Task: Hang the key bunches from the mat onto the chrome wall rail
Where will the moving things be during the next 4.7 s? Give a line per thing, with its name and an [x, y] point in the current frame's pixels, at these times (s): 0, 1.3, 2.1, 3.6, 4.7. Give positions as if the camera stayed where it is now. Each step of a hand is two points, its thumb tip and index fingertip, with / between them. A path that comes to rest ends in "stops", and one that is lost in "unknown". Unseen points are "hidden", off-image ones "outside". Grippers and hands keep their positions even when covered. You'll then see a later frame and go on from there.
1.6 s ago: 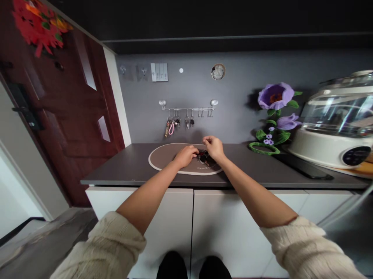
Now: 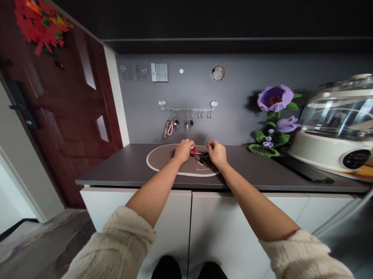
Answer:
key bunch with red tag: [195, 152] [195, 142] [196, 143] [200, 122] [199, 124]
left hand: [192, 147]/[194, 149] [193, 137]/[193, 137] [193, 138]/[194, 138] [191, 140]/[191, 144] [190, 140]/[191, 144]
right hand: [209, 145]/[207, 144] [200, 145]/[198, 145] [203, 141]/[201, 142] [204, 114]/[201, 115] [201, 117]/[201, 118]

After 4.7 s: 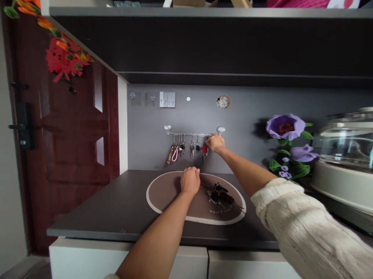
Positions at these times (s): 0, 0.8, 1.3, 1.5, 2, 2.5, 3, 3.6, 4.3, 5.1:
dark key bunch on metal ring: [215, 196] [215, 196] [215, 196] [215, 196] [214, 194] [213, 195] [212, 193] [210, 190] [214, 188] [221, 170]
left hand: [198, 169]/[197, 174] [194, 168]/[194, 172] [201, 176]/[201, 178] [206, 184]/[206, 186] [207, 196]/[208, 196] [207, 187]/[207, 189] [208, 181]/[206, 182] [208, 176]/[206, 177] [212, 178]/[208, 177] [208, 174]/[205, 177]
right hand: [207, 143]/[207, 143] [208, 141]/[207, 142] [212, 153]/[209, 154] [217, 168]/[215, 168] [217, 183]/[214, 184] [217, 184]/[214, 184] [216, 183]/[212, 183] [213, 181]/[210, 181] [217, 178]/[213, 179] [221, 161]/[221, 164]

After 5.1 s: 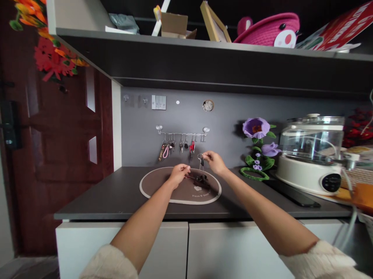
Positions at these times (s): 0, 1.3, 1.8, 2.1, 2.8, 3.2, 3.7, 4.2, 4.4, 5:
dark key bunch on metal ring: [202, 163] hidden [196, 149] stops
key bunch with black fob and brown strap: [203, 182] [203, 182] [203, 182] [203, 182] [203, 182] [203, 182] [201, 180] [200, 177] [198, 179] [194, 175]
left hand: [192, 167]/[190, 169] [191, 167]/[191, 172] [191, 167]/[190, 172] [191, 167]/[190, 171] [197, 178]/[198, 177] [199, 181]/[201, 182] [199, 181]/[201, 182] [197, 173]/[198, 175] [195, 170]/[196, 173] [194, 166]/[195, 168]

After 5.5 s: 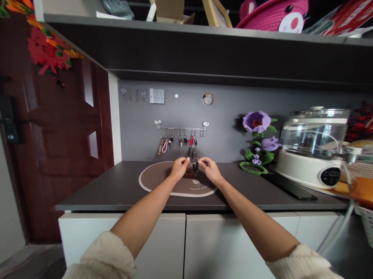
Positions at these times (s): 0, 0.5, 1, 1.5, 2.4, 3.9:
key bunch with black fob and brown strap: [195, 166] [200, 159] [203, 147] [203, 145] [201, 146] [200, 145]
left hand: [190, 158]/[191, 163] [187, 159]/[188, 165] [188, 160]/[189, 166] [187, 160]/[188, 166] [185, 158]/[186, 164] [184, 167]/[184, 169]
right hand: [199, 161]/[199, 163] [203, 150]/[204, 153] [205, 138]/[204, 139] [204, 134]/[204, 135] [203, 138]/[202, 139] [193, 169]/[191, 170]

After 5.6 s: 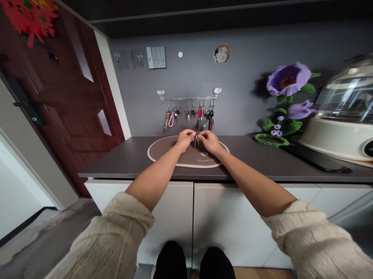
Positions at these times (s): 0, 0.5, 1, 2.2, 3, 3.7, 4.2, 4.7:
small red key bunch: [196, 139] [198, 138] [208, 130] hidden [195, 141] stops
left hand: [196, 133]/[196, 134] [198, 132]/[197, 134] [196, 132]/[195, 137] [196, 134]/[196, 139] [196, 135]/[193, 131] [176, 159]/[159, 129] [173, 139]/[162, 121] [181, 117]/[168, 112]
right hand: [199, 136]/[198, 136] [201, 133]/[201, 135] [211, 125]/[210, 128] unknown

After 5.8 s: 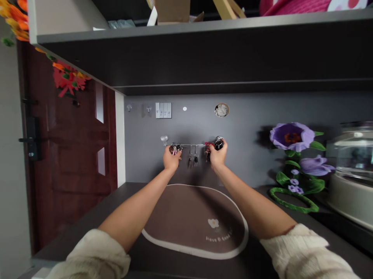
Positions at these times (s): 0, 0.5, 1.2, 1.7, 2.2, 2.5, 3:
key bunch with red tag: [208, 148] [209, 186] [203, 212] stops
dark key bunch on metal ring: [214, 146] [214, 182] [210, 213] stops
key bunch with black fob and brown strap: [219, 143] [218, 181] [217, 216] stops
key bunch with pink loop: [175, 149] [176, 184] [168, 209] stops
key bunch with tan strap: [171, 150] [171, 185] hidden hidden hidden [167, 200] [167, 200]
small black-headed key bunch: [196, 160] [196, 160] [194, 161] [196, 155] [187, 191] [190, 210] [190, 210]
left hand: [181, 151]/[173, 146] [182, 189]/[175, 176] [176, 191]/[176, 189] [176, 194]/[177, 190] [172, 189]/[173, 190] [168, 184]/[168, 184] [174, 156]/[167, 178]
right hand: [210, 145]/[221, 139] [210, 188]/[215, 170] [191, 166]/[200, 158] [190, 153]/[193, 153] [181, 186]/[186, 180] [189, 185]/[192, 182] [208, 154]/[213, 178]

